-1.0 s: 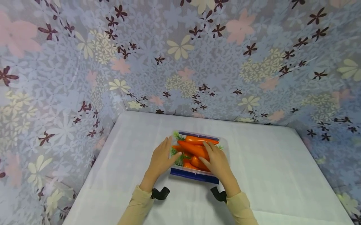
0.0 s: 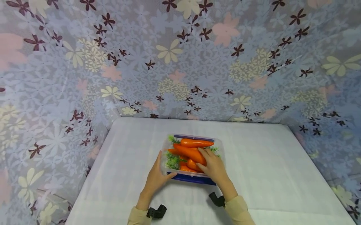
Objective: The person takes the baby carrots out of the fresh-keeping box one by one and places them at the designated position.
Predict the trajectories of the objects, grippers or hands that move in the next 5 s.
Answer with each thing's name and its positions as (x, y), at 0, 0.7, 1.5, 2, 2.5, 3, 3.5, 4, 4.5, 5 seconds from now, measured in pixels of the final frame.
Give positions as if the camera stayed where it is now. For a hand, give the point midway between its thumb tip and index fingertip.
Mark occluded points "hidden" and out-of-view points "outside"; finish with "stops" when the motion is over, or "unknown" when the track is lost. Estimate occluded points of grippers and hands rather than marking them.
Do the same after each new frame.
orange carrot with green leaves: (191, 153) (195, 149) (215, 142) (228, 143) (230, 149) (232, 154) (231, 158) (231, 160) stops
right hand: (201, 155) (204, 152) (224, 145) (238, 146) unknown

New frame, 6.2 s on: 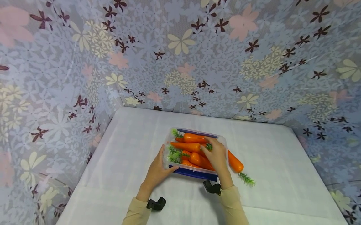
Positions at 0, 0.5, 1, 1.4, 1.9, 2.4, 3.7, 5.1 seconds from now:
orange carrot with green leaves: (188, 147) (188, 147) (187, 146) (187, 147) (188, 146) (188, 146) (194, 142) (223, 137)
right hand: (206, 141) (200, 145) (201, 146) (200, 145) (200, 146) (200, 145) (208, 144) (238, 143)

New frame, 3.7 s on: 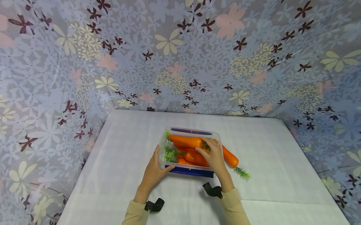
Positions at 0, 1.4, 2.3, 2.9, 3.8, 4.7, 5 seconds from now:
orange carrot with green leaves: (187, 141) (215, 135) (230, 139) (234, 144) (234, 150) stops
right hand: (201, 142) (230, 140) (243, 144) (247, 148) (245, 152) stops

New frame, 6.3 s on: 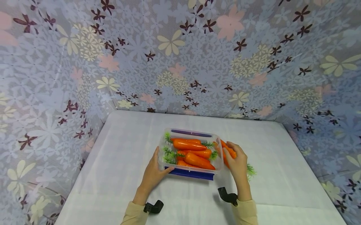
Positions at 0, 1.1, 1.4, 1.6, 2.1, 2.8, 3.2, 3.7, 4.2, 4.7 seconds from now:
orange carrot with green leaves: (199, 161) (199, 161) (199, 161) (199, 161) (196, 159) (196, 159) (196, 159) (196, 157) (195, 155) (195, 151)
right hand: (229, 145) (200, 147) (198, 150) (197, 151) (195, 153) (194, 156) (194, 156) (194, 155) (195, 152) (197, 147)

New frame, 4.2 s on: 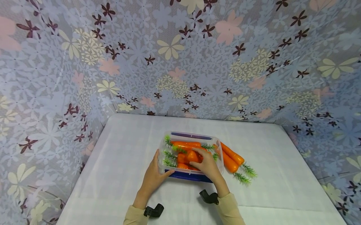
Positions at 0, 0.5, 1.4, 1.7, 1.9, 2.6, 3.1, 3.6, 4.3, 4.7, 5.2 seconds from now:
orange carrot with green leaves: (195, 158) (194, 154) (212, 144) (222, 140) (229, 138) (242, 144) (248, 146) (249, 150) (243, 151) (241, 152) (240, 152)
right hand: (195, 155) (196, 150) (218, 138) (228, 134) (235, 133) (245, 136) (251, 138) (251, 141) (245, 143) (242, 144) (240, 146)

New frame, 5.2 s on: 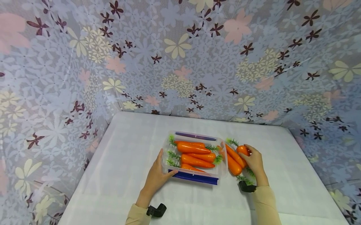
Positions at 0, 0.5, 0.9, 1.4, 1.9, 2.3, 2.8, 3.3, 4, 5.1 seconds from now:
right hand: (246, 148) (245, 148) (245, 148) (245, 146) (239, 140) (229, 138) (214, 141) (208, 144) (205, 147) (205, 150)

